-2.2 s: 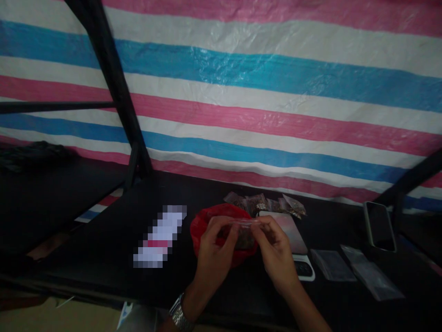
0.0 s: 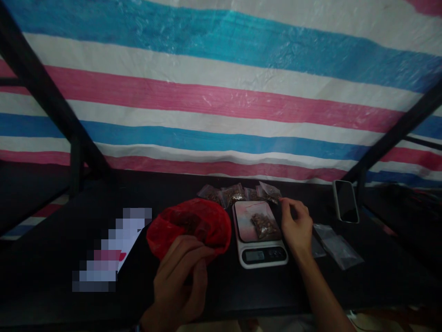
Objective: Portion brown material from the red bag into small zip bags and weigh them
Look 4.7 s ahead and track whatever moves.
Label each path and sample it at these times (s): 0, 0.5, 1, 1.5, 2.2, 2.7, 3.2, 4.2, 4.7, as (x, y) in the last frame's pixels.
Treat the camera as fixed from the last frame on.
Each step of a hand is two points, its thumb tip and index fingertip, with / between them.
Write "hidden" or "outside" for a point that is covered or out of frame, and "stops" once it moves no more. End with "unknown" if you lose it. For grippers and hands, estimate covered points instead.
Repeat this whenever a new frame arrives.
small filled zip bag: (264, 225) (263, 224) (262, 224) (260, 224) (210, 248) (189, 263) (175, 251) (169, 248) (190, 235)
left hand: (197, 256)/(213, 256) (195, 256)/(211, 260) (213, 269)/(229, 274) (220, 266)/(234, 273) (212, 238)/(209, 255) (205, 263)/(193, 233) (170, 258)/(175, 239) (171, 248)/(170, 232) (189, 235)/(190, 219)
right hand: (285, 201)/(278, 202) (269, 204)/(264, 200) (266, 205)/(263, 196) (262, 206)/(257, 196) (213, 237)/(223, 222) (182, 241)/(191, 233) (204, 231)/(196, 231) (183, 218)/(191, 215) (193, 234)/(179, 221)

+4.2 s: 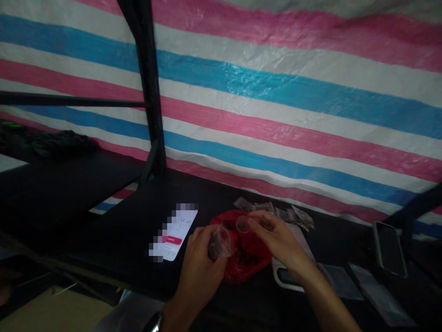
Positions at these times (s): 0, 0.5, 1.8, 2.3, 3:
small filled zip bag: (220, 243) (237, 236) (262, 245) (266, 235) (262, 236)
left hand: (224, 243)/(222, 229) (237, 237)/(237, 222) (260, 237)/(258, 232) (267, 219)/(264, 221) (267, 227)/(268, 230)
right hand: (245, 220)/(244, 219) (248, 235)/(242, 222) (283, 235)/(285, 246) (279, 220)/(276, 224) (270, 227)/(269, 232)

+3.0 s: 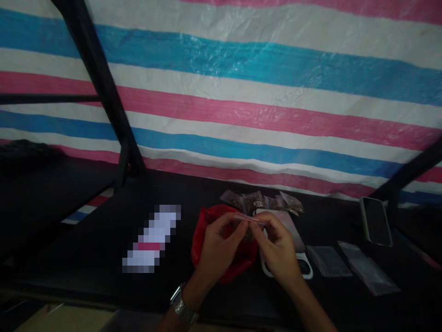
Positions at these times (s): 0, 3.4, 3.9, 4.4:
small filled zip bag: (247, 229) (262, 199) (265, 202) (279, 227)
right hand: (250, 221)/(250, 225) (329, 212)/(324, 210) (270, 204)/(270, 202) (302, 222)/(293, 220)

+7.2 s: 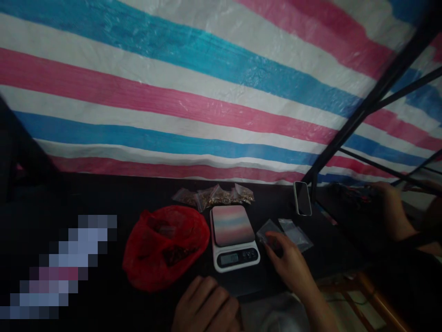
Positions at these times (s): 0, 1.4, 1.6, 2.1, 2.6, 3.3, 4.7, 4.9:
small clear zip bag: (270, 234) hidden (135, 264) (126, 247) (133, 231) (136, 239) (141, 257) (129, 256)
small clear plastic scoop cup: (164, 229) (164, 229) hidden hidden hidden hidden (182, 245) (179, 245)
left hand: (220, 301)/(236, 304) (134, 252)/(147, 249) (136, 256)/(146, 255) (137, 245)/(135, 244) (142, 230)/(142, 230) (140, 239)/(142, 235) (148, 259)/(149, 249) (145, 248)/(142, 245)
right hand: (269, 243)/(265, 234) (199, 219)/(194, 217) (170, 230)/(177, 224) (171, 226)/(168, 220) (180, 225)/(167, 223) (182, 238)/(170, 235) (187, 249)/(177, 243) (181, 254)/(172, 248)

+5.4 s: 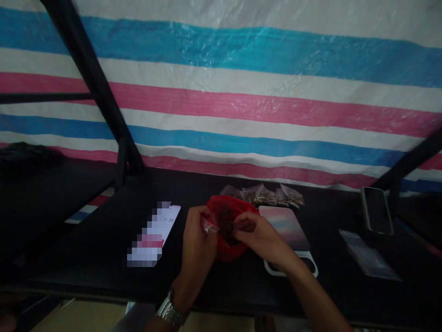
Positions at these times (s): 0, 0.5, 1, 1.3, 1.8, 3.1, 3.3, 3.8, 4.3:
small clear zip bag: (209, 225) (205, 239) (221, 240) (223, 242) (223, 244) (204, 246) (203, 243) (209, 240) (219, 230)
red plastic bag of brown material: (229, 227) (223, 223) (223, 223) (223, 223) (223, 223) (228, 222) (224, 224) (221, 222) (221, 222)
small clear plastic scoop cup: (237, 228) (229, 218) hidden hidden hidden hidden hidden (234, 229) (227, 220)
left hand: (209, 222)/(209, 215) (220, 224)/(200, 222) (230, 235)/(217, 221) (224, 239)/(224, 231) (231, 251)/(230, 227) (218, 230)/(217, 236) (217, 228)/(218, 236) (219, 235)/(211, 230) (220, 227)/(221, 218)
right hand: (233, 234)/(232, 226) (233, 223)/(235, 217) (236, 223)/(232, 219) (223, 234)/(218, 226) (230, 246)/(225, 214) (242, 233)/(239, 230) (237, 237)/(233, 233) (229, 233)/(230, 232) (230, 220)/(231, 216)

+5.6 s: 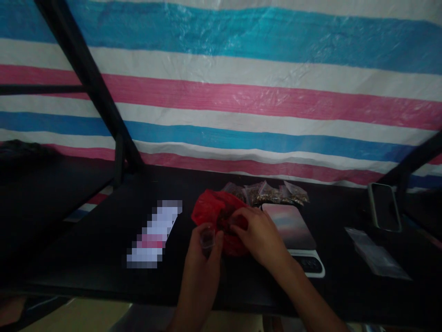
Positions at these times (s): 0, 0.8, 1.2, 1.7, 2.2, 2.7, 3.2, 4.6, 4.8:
small clear zip bag: (207, 240) (198, 243) (191, 248) (190, 244) (186, 243) (186, 274) (198, 261) (226, 224) (226, 227)
red plastic bag of brown material: (222, 222) (224, 229) (223, 232) (228, 234) (229, 240) (234, 236) (230, 240) (234, 241) (234, 241)
small clear plastic scoop cup: hidden hidden hidden hidden hidden hidden (231, 241) (235, 219) (230, 219)
left hand: (222, 228)/(214, 226) (217, 241)/(207, 231) (208, 245)/(199, 236) (206, 242)/(200, 236) (204, 242)/(195, 238) (208, 253)/(194, 254) (220, 253)/(207, 247) (230, 225)/(230, 217) (237, 229)/(232, 213)
right hand: (235, 225)/(231, 219) (232, 241)/(231, 237) (233, 251)/(230, 246) (226, 236)/(225, 223) (232, 255)/(222, 254) (234, 246)/(227, 240) (231, 250)/(228, 244) (234, 223)/(231, 215) (239, 224)/(230, 218)

